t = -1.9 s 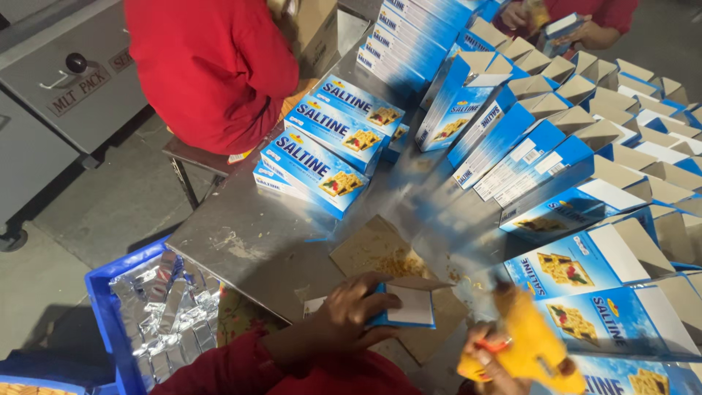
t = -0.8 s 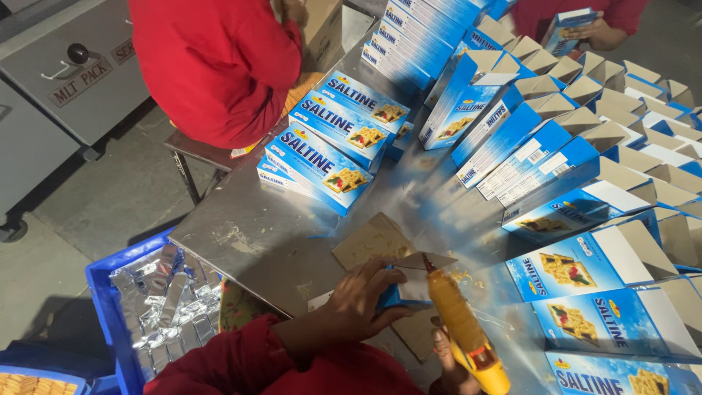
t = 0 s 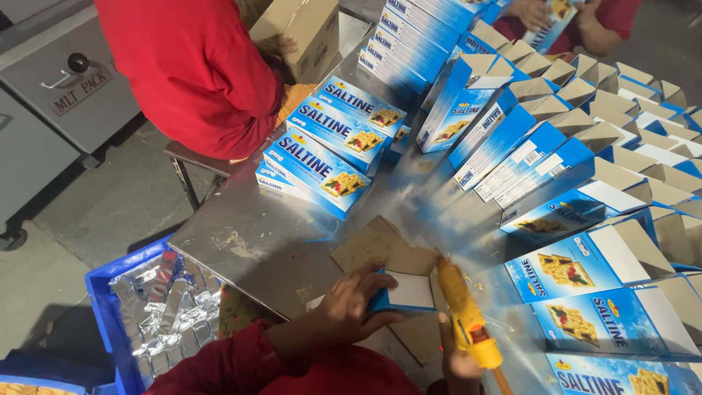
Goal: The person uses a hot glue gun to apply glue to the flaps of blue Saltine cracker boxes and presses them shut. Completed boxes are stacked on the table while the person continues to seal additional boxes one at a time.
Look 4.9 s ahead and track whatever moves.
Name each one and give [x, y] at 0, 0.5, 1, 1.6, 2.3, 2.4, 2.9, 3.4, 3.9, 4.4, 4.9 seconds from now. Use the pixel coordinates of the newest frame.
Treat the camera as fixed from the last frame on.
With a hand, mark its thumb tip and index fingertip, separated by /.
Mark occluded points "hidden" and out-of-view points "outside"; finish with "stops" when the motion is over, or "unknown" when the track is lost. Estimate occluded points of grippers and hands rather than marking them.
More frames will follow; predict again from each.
yellow hot glue gun: [465, 312] [446, 290] [455, 288] stops
blue Saltine box: [401, 291] [401, 301] [399, 311] [390, 309] [337, 184] [356, 184] [355, 99] [346, 116] stops
blue Saltine box: [601, 321] [601, 321] [601, 321] [601, 321] [601, 321] [601, 321] [601, 321] [601, 321] [629, 313] [449, 301] [370, 305]
left hand: [399, 323]/[390, 283] [393, 331]/[379, 297] [394, 339]/[383, 302] [369, 335]/[366, 286] [329, 228]/[296, 191] [345, 218]/[309, 181] [356, 146]/[356, 106] [330, 199]/[302, 159] [353, 272]/[334, 225] [388, 327]/[384, 271] [359, 304]/[362, 288]
right hand: [440, 321]/[454, 310] [455, 309]/[465, 293] [419, 331]/[428, 306] [429, 321]/[435, 309] [427, 328]/[436, 306] [424, 328]/[433, 309] [428, 326]/[433, 318] [438, 333]/[440, 330] [591, 278]/[654, 284] [467, 322]/[464, 316] [383, 302]/[381, 300]

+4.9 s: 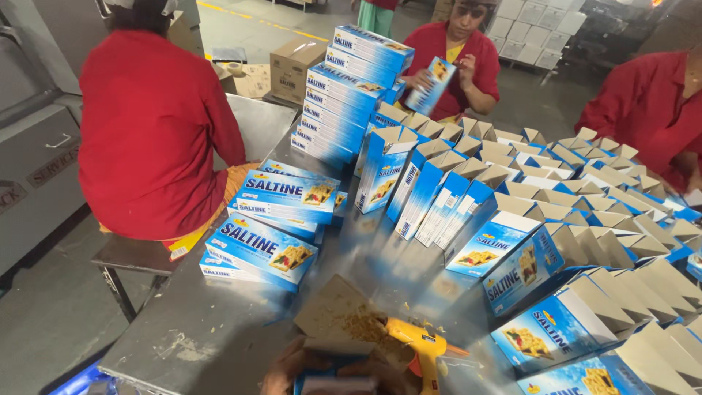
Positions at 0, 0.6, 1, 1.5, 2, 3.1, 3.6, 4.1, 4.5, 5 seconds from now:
yellow hot glue gun: [419, 342] [416, 348] [433, 349] [425, 364] [422, 376] [431, 370] [424, 364] stops
blue Saltine box: [335, 375] [344, 360] [347, 343] [333, 333] [351, 354] [347, 357] [349, 363] [271, 271] [257, 229] [257, 229]
left hand: [325, 378]/[326, 360] [342, 393]/[327, 354] [345, 375]/[333, 337] [338, 361]/[319, 326] [361, 380]/[345, 337] [348, 390]/[332, 366] outside/[332, 368] [276, 306]/[277, 275] [341, 319]/[337, 285] [327, 357]/[325, 330]
right hand: [347, 367]/[344, 366] [410, 381]/[430, 353] [432, 388]/[446, 349] outside/[423, 381] outside/[408, 385] [429, 387]/[426, 383] [364, 384]/[365, 369] [420, 382]/[433, 360] outside/[422, 373] outside

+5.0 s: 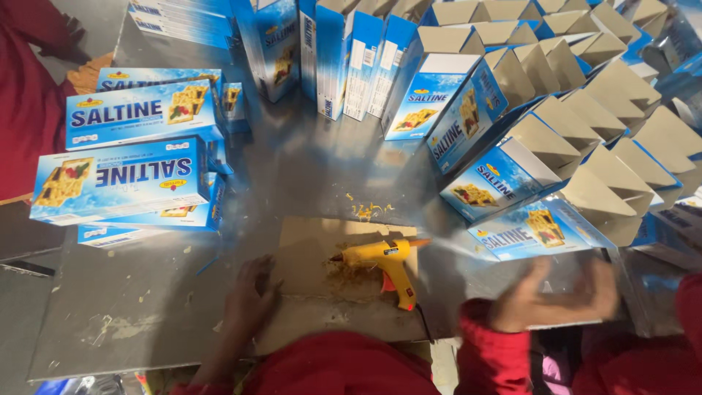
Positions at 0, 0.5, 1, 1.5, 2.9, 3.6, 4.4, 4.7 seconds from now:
yellow hot glue gun: [382, 258] [382, 258] [382, 258] [382, 258] [384, 295] [386, 275] [375, 257] [375, 257]
blue Saltine box: [537, 230] [513, 233] [295, 282] [310, 317] [313, 296] [314, 296] [316, 304] [84, 216]
left hand: [279, 281]/[269, 257] [315, 298]/[314, 272] [275, 324]/[254, 283] [304, 357]/[289, 320] [322, 327]/[300, 295] [316, 335]/[291, 299] [306, 336]/[285, 290] [127, 254]/[77, 247]
right hand: [537, 260]/[589, 275] [485, 251]/[534, 233] [323, 348]/[301, 303] [330, 304]/[327, 294] [370, 318]/[376, 296] [370, 292]/[370, 275] [355, 315]/[368, 297] [409, 256]/[413, 251]

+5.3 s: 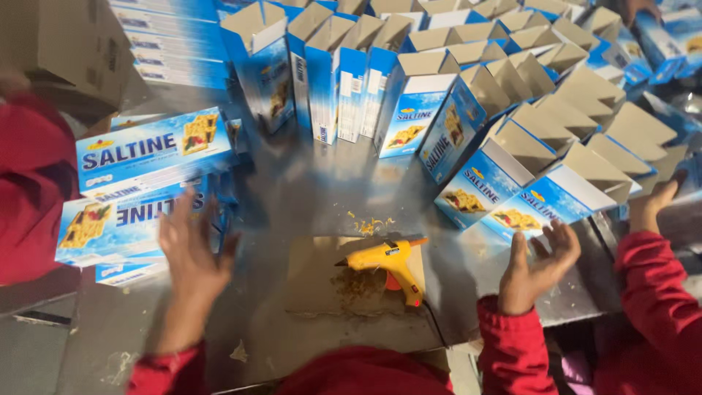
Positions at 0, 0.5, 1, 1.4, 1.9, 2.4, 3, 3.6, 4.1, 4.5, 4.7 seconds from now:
yellow hot glue gun: [386, 260] [386, 260] [386, 260] [386, 260] [386, 260] [386, 260] [395, 273] [389, 296] [381, 290] [378, 261] [367, 271]
blue Saltine box: [483, 184] [397, 174] [357, 204] [323, 232] [298, 316] [318, 317] [309, 304] [300, 319] [301, 326] [282, 346] [287, 346]
left hand: [239, 234]/[211, 199] [300, 302]/[294, 271] [307, 318]/[301, 283] [302, 326]/[279, 291] [305, 347]/[285, 303] [325, 345]/[305, 317] [324, 328]/[295, 295] [332, 329]/[304, 297] [335, 331]/[308, 300] [322, 344]/[293, 324] [330, 345]/[301, 334]
right hand: [512, 230]/[556, 224] [451, 207]/[459, 212] [364, 238]/[366, 193] [340, 263]/[329, 211] [322, 336]/[321, 300] [382, 270]/[383, 264] [394, 303]/[406, 275] [381, 325]/[384, 307] [367, 306]/[372, 294] [391, 276]/[399, 266] [361, 316]/[366, 275]

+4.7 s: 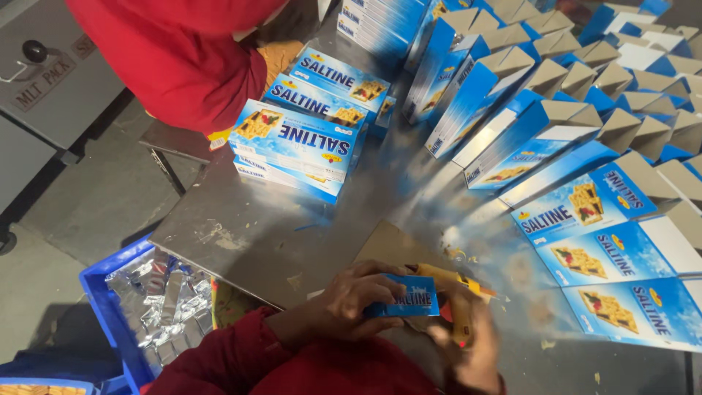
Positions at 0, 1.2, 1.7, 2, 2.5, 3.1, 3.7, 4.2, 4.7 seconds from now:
blue Saltine box: [401, 296] [304, 186] [286, 213] [292, 81] [325, 85] [290, 83] stops
blue Saltine box: [529, 148] [529, 148] [529, 148] [529, 148] [529, 148] [517, 142] [377, 278] [387, 281] [395, 289]
left hand: [401, 327]/[387, 300] [298, 213]/[304, 188] [309, 242]/[329, 199] [319, 120]/[349, 62] [335, 117]/[340, 96] [340, 131]/[345, 105] [358, 301]/[373, 266] [375, 309]/[378, 273] [385, 314]/[387, 278]
right hand: [431, 323]/[455, 290] [423, 304]/[425, 301] [414, 308]/[415, 303] [408, 305]/[410, 302] [466, 271]/[465, 265] [530, 133]/[526, 130] [377, 300]/[395, 275] [453, 290]/[464, 280] [438, 312]/[450, 299]

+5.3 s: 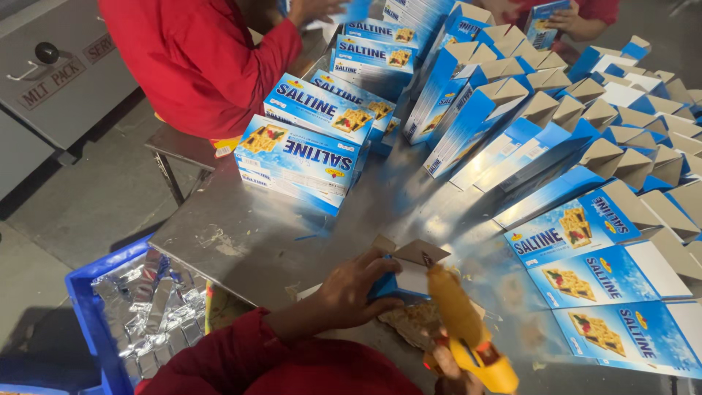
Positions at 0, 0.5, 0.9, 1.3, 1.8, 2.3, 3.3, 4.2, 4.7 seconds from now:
yellow hot glue gun: [466, 327] [436, 307] [455, 303] [463, 304] stops
blue Saltine box: [397, 280] [390, 285] [395, 282] [397, 301] [413, 173] [362, 97] [366, 88] stops
blue Saltine box: [548, 195] [548, 195] [548, 195] [548, 195] [548, 195] [548, 195] [585, 188] [399, 253] [375, 276]
left hand: [399, 306]/[396, 269] [399, 312]/[400, 274] [398, 310]/[385, 279] [400, 328]/[396, 282] [373, 202]/[389, 171] [364, 121]/[366, 86] [356, 298]/[365, 281] [371, 282]/[368, 236] [364, 293]/[368, 270]
right hand: [431, 334]/[448, 317] [418, 327]/[432, 313] [447, 324]/[462, 322] [419, 318]/[430, 305] [447, 325]/[464, 311] [434, 323]/[440, 313] [608, 178]/[610, 162] [420, 295]/[472, 277] [389, 297]/[418, 259]

